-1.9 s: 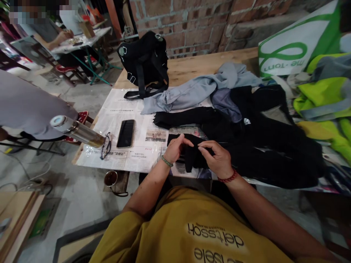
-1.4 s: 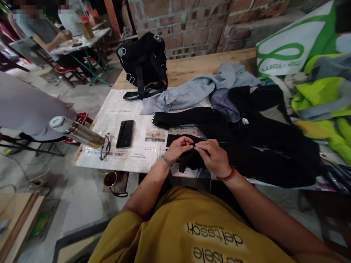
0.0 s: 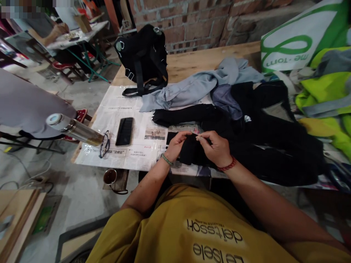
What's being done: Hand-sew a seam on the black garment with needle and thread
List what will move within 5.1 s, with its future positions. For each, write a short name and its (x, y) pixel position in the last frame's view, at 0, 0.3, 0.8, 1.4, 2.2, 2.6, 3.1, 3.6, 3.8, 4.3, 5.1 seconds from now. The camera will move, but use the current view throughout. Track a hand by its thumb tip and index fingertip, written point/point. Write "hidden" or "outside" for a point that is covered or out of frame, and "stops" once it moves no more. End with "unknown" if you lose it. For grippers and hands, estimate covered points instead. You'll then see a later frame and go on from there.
black garment: (259, 145) (259, 145) (257, 145) (260, 145) (258, 146) (261, 147) (260, 147) (263, 147) (265, 148) (268, 147) (265, 148)
sewing needle with thread: (196, 134) (197, 135) (195, 136) (196, 135) (195, 133) (201, 130) (206, 128) hidden hidden hidden hidden
left hand: (191, 141)/(192, 137) (185, 134)/(191, 139) (193, 142)/(190, 143) (193, 141)/(189, 145) (192, 141)/(190, 145) (192, 141)/(189, 146) (190, 138)/(185, 142) (185, 136)/(184, 138) (184, 136)/(181, 140) (179, 133)/(175, 136) (178, 161)/(181, 162)
right hand: (199, 138)/(198, 139) (202, 138)/(200, 139) (196, 139)/(196, 140) (197, 140)/(196, 142) (198, 134)/(197, 135) (207, 120)/(208, 121) (216, 115)/(217, 117) (219, 119)/(222, 114) (227, 126)/(231, 120) (267, 174)/(261, 168) (293, 164)/(283, 160)

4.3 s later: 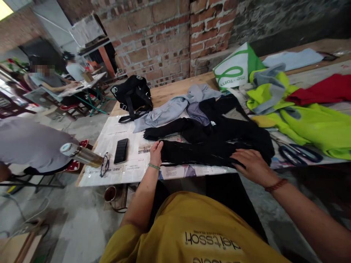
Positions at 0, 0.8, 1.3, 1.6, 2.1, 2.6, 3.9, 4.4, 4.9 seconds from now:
left hand: (162, 142)/(161, 145) (166, 165)/(168, 165) (165, 174)/(169, 181) (156, 172)/(160, 170) (171, 168)/(173, 169) (169, 185)/(170, 185) (159, 168)/(159, 169) (155, 166)/(157, 166) (157, 172)/(159, 169)
right hand: (234, 162)/(229, 158) (250, 151)/(243, 149) (199, 169)/(193, 167) (197, 168)/(192, 167) (197, 169)/(192, 168) (195, 170)/(190, 166) (216, 157)/(212, 155) (224, 166)/(225, 161) (225, 165)/(224, 162)

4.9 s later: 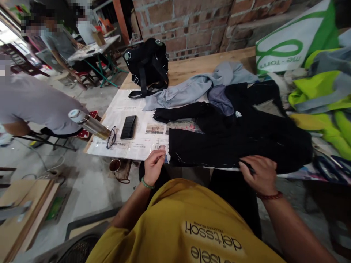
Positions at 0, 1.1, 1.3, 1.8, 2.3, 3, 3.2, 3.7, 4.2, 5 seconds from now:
black garment: (245, 140) (243, 141) (245, 140) (239, 115) (240, 135) stops
left hand: (164, 155)/(167, 153) (175, 184)/(174, 185) (180, 186)/(180, 187) (188, 143)/(190, 144) (162, 148)/(162, 147) (146, 160)/(149, 161) (146, 162)/(149, 161) (142, 160)/(145, 158) (141, 157)/(145, 156) (144, 160)/(149, 161)
right hand: (240, 163)/(240, 160) (209, 141)/(207, 141) (218, 133)/(215, 130) (246, 85)/(248, 81) (196, 157)/(190, 154) (204, 153)/(206, 150) (206, 154)/(208, 150) (210, 152)/(211, 147) (237, 161)/(236, 157) (256, 157)/(250, 156)

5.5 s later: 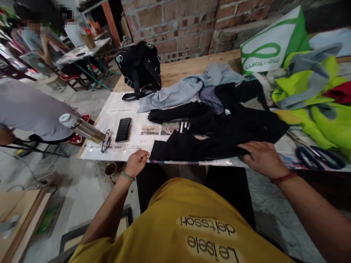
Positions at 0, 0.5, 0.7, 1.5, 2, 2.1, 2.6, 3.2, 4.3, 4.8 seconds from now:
black garment: (230, 132) (229, 131) (230, 131) (227, 133) (227, 134) (225, 133) stops
left hand: (145, 155)/(149, 156) (143, 148)/(148, 148) (143, 148)/(148, 148) (144, 152)/(147, 155) (143, 152)/(147, 154) (142, 152)/(145, 154) (143, 151)/(145, 152) stops
right hand: (245, 152)/(238, 147) (196, 145)/(194, 138) (196, 139)/(195, 133) (179, 159)/(175, 160) (185, 160)/(181, 161) (189, 159)/(184, 159) (222, 156)/(219, 155) (216, 158)/(210, 156) (212, 154)/(213, 157) (218, 155)/(218, 152)

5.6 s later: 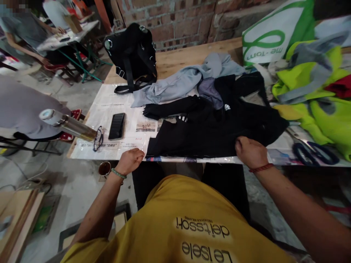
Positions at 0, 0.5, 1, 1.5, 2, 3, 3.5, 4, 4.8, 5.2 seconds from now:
left hand: (140, 155)/(144, 158) (139, 160)/(143, 163) (148, 158)/(153, 160) (142, 166)/(147, 165) (146, 158)/(151, 154) (195, 160)/(192, 159) (189, 159)/(189, 160) (191, 160)/(190, 160) (187, 160)/(187, 160) (191, 164)/(193, 165)

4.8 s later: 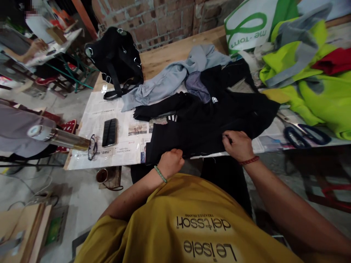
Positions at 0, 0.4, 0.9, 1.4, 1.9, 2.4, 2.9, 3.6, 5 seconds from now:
left hand: (180, 158)/(180, 158) (183, 162)/(186, 162) (182, 164)/(186, 160) (174, 170)/(177, 176) (163, 184)/(167, 190) (139, 164)/(141, 163) (159, 175)/(160, 169) (143, 174)/(147, 172) (139, 155)/(144, 154)
right hand: (224, 137)/(221, 136) (223, 137)/(221, 136) (223, 137)/(221, 136) (223, 137)/(221, 136) (223, 137)/(222, 136) (223, 137)/(222, 136) (222, 137)/(222, 137) (222, 136)/(222, 136) (192, 151)/(188, 150)

